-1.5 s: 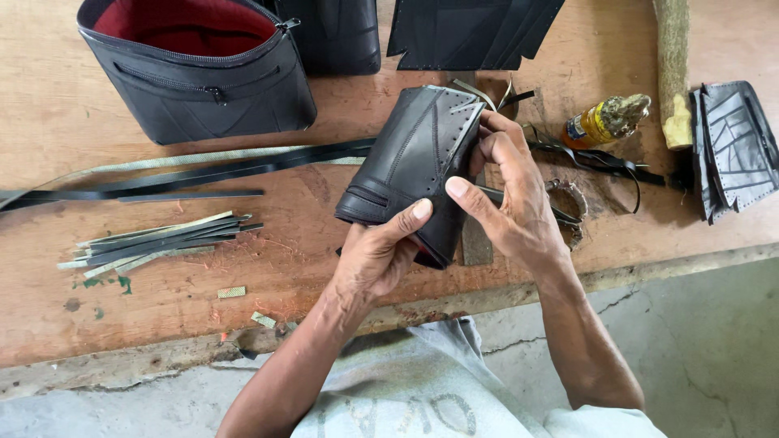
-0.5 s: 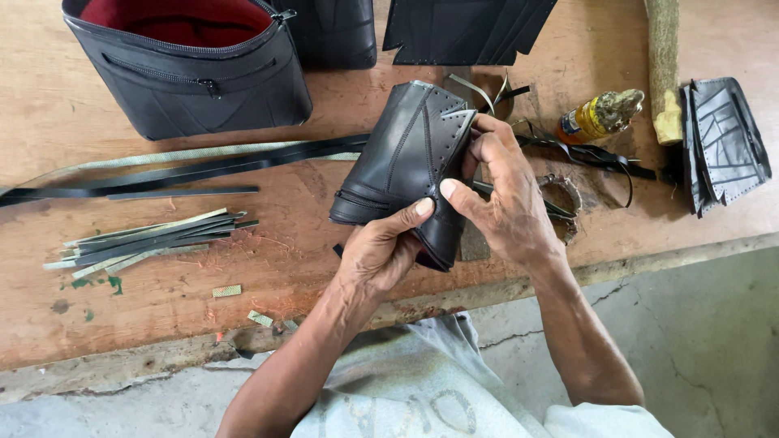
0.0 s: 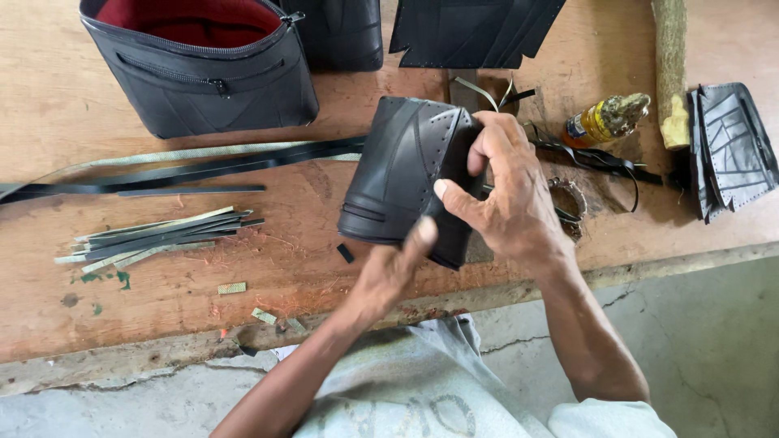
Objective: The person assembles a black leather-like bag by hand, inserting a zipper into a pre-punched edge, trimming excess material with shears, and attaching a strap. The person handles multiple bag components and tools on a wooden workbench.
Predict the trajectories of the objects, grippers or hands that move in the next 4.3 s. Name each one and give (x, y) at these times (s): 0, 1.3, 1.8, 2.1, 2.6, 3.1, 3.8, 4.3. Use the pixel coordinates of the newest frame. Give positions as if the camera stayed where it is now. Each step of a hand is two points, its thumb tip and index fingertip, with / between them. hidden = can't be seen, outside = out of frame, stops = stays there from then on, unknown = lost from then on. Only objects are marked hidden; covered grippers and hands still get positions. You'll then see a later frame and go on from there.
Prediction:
unfinished black pouch with punched edges: (410, 180) (404, 235) (410, 240) (406, 246) stops
left hand: (442, 230)/(434, 224) (404, 205)/(411, 174) (407, 185)/(410, 169) (407, 194)/(411, 186) (408, 208)/(413, 201) (409, 212)/(412, 204) (400, 211)/(403, 210) (406, 199)/(388, 212)
right hand: (436, 188)/(477, 167) (431, 191)/(436, 174) (434, 183)/(445, 176) (437, 197)/(434, 200) (434, 216)/(440, 217) (431, 213)/(445, 214) (426, 226)/(438, 211) (423, 213)/(438, 205)

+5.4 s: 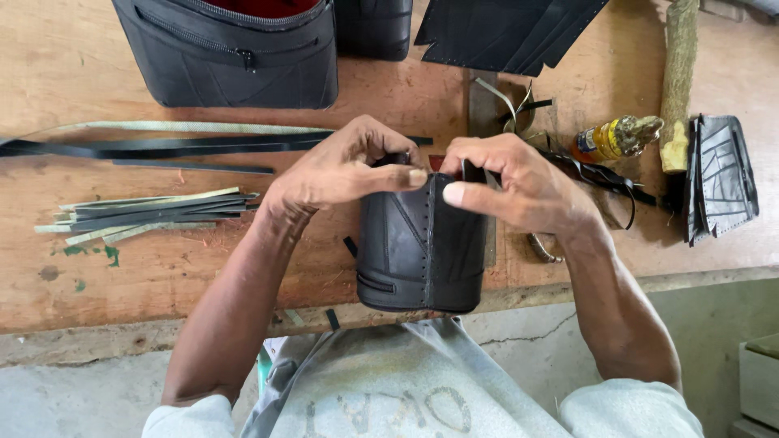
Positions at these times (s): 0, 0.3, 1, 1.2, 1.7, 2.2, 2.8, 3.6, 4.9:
unfinished black pouch with punched edges: (421, 241) (422, 240) (420, 237) (422, 240) (431, 250) (548, 269) (471, 200) (444, 204) (490, 183)
long black straps: (202, 146) (202, 146) (202, 146) (202, 146) (202, 146) (176, 145) (167, 159) stops
long pale strap: (183, 125) (183, 125) (183, 125) (183, 125) (183, 125) (190, 110) (153, 135) stops
bundle of short black and pale strips: (151, 213) (151, 213) (151, 213) (151, 213) (151, 213) (151, 213) (151, 213) (151, 213) (149, 230)
left hand: (423, 184)/(418, 188) (425, 180)/(425, 188) (404, 227)/(419, 172) (424, 226)/(421, 174) (372, 162)/(394, 119) (331, 152)/(355, 135) (383, 168)/(393, 120) (449, 181)/(434, 107) (295, 223)/(284, 197)
right hand: (447, 198)/(449, 193) (439, 191)/(453, 196) (436, 177)/(443, 183) (424, 179)/(435, 188) (468, 229)/(471, 224) (623, 240)/(614, 248) (562, 174)/(555, 175) (459, 174)/(466, 144) (231, 202)/(218, 191)

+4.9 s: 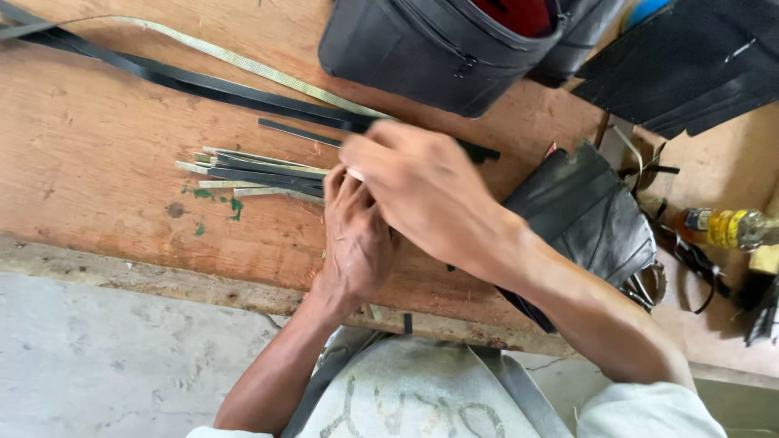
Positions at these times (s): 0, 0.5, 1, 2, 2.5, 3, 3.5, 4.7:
unfinished black pouch with punched edges: (577, 229) (577, 229) (577, 229) (514, 257) (513, 257) stops
short thin strip with pale backing: hidden (284, 125) (450, 107) (563, 178) (562, 186) (566, 194) (566, 195) (562, 202)
bundle of short black and pale strips: (268, 175) (254, 153) (284, 151) stops
left hand: (402, 211)/(405, 182) (377, 206)/(375, 192) (456, 214)/(461, 174) (540, 207)/(539, 168) (535, 202)/(533, 180) (543, 205)/(545, 182) (542, 203)/(547, 178) (534, 203)/(530, 190)
right hand: (367, 174)/(359, 159) (309, 123)/(318, 122) (462, 121)/(457, 81) (583, 190)/(575, 181) (578, 197)/(567, 183) (581, 206)/(569, 189) (579, 208)/(567, 191) (580, 214)/(560, 200)

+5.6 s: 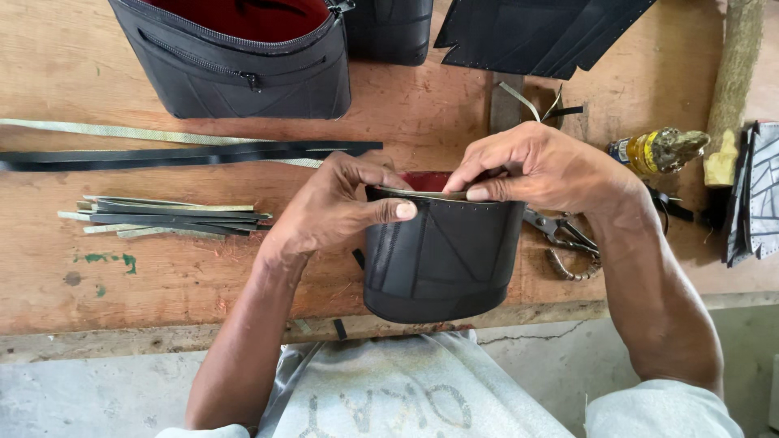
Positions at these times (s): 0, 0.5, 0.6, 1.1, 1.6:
right hand: (471, 206)/(444, 194) (463, 193)/(439, 187) (456, 194)/(438, 184) (488, 103)/(496, 128) (458, 200)/(429, 186)

